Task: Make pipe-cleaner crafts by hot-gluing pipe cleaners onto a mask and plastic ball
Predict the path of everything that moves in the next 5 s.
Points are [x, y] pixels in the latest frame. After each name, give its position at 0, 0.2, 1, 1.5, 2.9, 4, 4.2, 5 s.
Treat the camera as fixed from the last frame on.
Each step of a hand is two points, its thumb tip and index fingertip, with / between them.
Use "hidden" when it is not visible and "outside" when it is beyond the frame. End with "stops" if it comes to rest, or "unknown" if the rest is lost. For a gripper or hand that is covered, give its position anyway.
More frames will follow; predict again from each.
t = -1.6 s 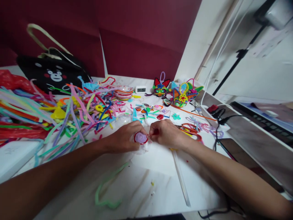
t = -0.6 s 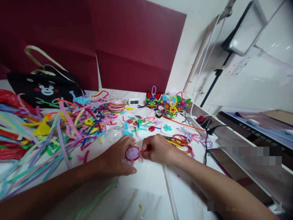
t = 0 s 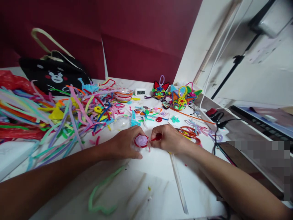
left hand: [141, 157]/[143, 140] [141, 157]/[144, 140] [140, 148]/[144, 142] [140, 148]/[144, 142] [143, 144]/[146, 138] [143, 152]/[146, 135] [142, 153]/[146, 134] [145, 151]/[143, 135]

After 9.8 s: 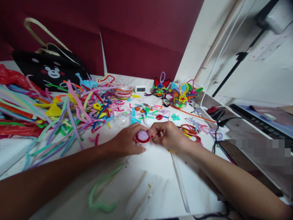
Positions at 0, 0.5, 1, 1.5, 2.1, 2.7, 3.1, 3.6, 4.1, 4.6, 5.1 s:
yellow hot glue gun: [172, 151] [172, 151] [172, 151] [172, 151] [172, 151] [172, 151] [172, 151] [172, 151] [172, 151] [176, 143] [178, 138]
left hand: [144, 149]/[147, 134] [144, 143]/[148, 137] [142, 144]/[148, 137] [142, 145]/[146, 135] [142, 145]/[148, 136] [142, 146]/[148, 136] [143, 146]/[148, 135] [144, 144]/[144, 136] [143, 143]/[144, 136] stops
right hand: [155, 139]/[150, 138] [152, 141]/[151, 139] [154, 141]/[152, 142] [152, 143]/[151, 143] [151, 144]/[151, 145] [151, 146]/[150, 145] [151, 144]/[150, 134] [151, 144]/[148, 131] [176, 146]/[168, 139] [188, 152]/[179, 140] [183, 144]/[178, 132]

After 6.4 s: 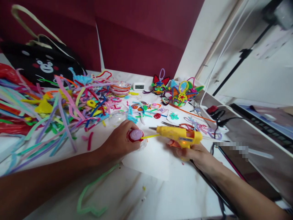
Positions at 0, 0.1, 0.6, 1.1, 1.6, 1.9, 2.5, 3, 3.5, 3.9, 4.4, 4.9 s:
yellow hot glue gun: [179, 136] [187, 130] [171, 121] [188, 113] [173, 139] [171, 139] stops
short yellow pipe cleaner: [150, 137] [154, 136] [152, 135] [165, 118] stops
right hand: [178, 152]/[171, 144] [179, 145]/[174, 138] [164, 136]/[159, 131] [178, 126]/[174, 120] [174, 155]/[168, 150] [173, 156]/[166, 152] [172, 156]/[166, 152] [173, 156]/[169, 154] [173, 155]/[171, 154] [173, 157]/[170, 154] [173, 157]/[171, 156] [173, 157]/[172, 156]

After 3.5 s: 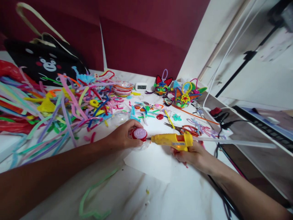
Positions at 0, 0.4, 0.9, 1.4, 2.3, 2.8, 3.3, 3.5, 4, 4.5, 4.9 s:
yellow hot glue gun: [175, 141] [174, 141] [175, 142] [175, 142] [179, 139] [179, 138] [193, 149] stops
right hand: [177, 158]/[175, 156] [177, 159]/[173, 156] [177, 159]/[175, 158] [177, 159]/[176, 158] [179, 156]/[172, 151] [180, 146]/[178, 136] [169, 149]/[164, 140] [154, 146]/[151, 134] [149, 141]/[147, 133] [147, 141]/[147, 130] [144, 142]/[147, 129]

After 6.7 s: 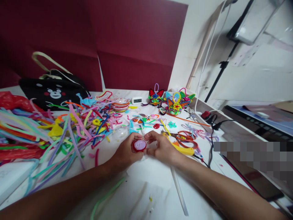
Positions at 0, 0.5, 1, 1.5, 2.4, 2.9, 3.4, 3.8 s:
long lilac pipe cleaner: hidden hidden [100, 105] [100, 105] [100, 105] [100, 105] [108, 106] [114, 107]
left hand: [142, 153]/[142, 139] [140, 154]/[142, 140] [138, 154]/[141, 140] [137, 154]/[141, 140] [137, 155]/[142, 140] stops
right hand: [147, 152]/[145, 140] [156, 136]/[155, 134] [157, 137]/[153, 137] [155, 145]/[150, 145] [155, 138]/[146, 140] [119, 103]/[113, 103] unknown

